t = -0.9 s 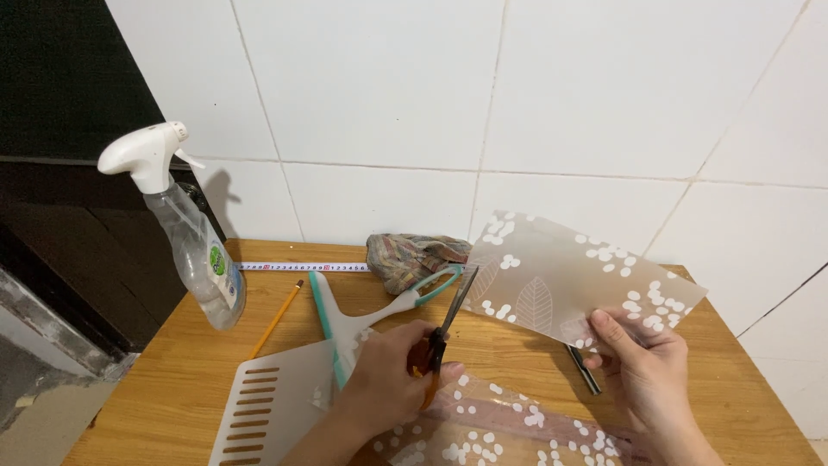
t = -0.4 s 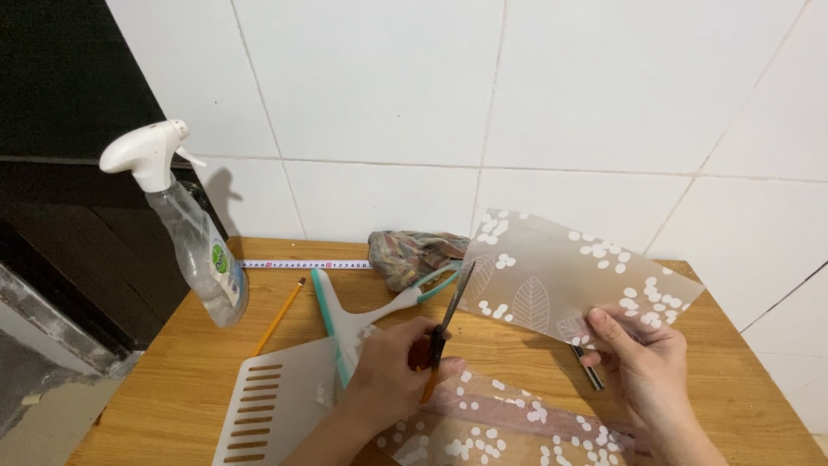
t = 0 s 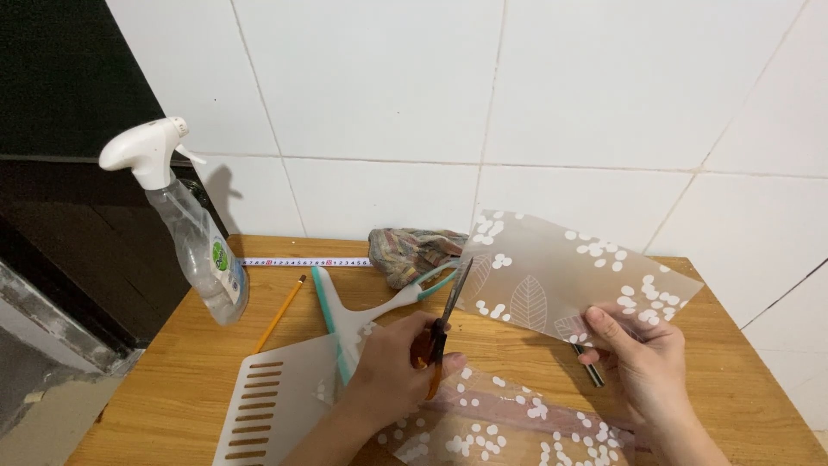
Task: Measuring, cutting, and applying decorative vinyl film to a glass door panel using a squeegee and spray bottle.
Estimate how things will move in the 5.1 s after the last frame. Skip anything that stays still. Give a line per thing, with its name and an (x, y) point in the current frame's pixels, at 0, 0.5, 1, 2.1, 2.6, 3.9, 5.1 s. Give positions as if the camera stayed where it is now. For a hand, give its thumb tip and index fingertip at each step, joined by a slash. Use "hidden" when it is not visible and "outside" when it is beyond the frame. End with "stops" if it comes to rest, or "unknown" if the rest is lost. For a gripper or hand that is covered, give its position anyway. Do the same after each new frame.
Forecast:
small leaf-patterned vinyl film piece: (576, 277) (575, 278) (573, 282) (569, 282) (566, 283) (556, 289) (547, 298)
right hand: (593, 315)/(589, 312) (592, 316)/(589, 311) (591, 316)/(585, 312) (589, 318)/(585, 313) (586, 318)/(584, 315) (579, 322)/(578, 318) (570, 328)/(566, 324)

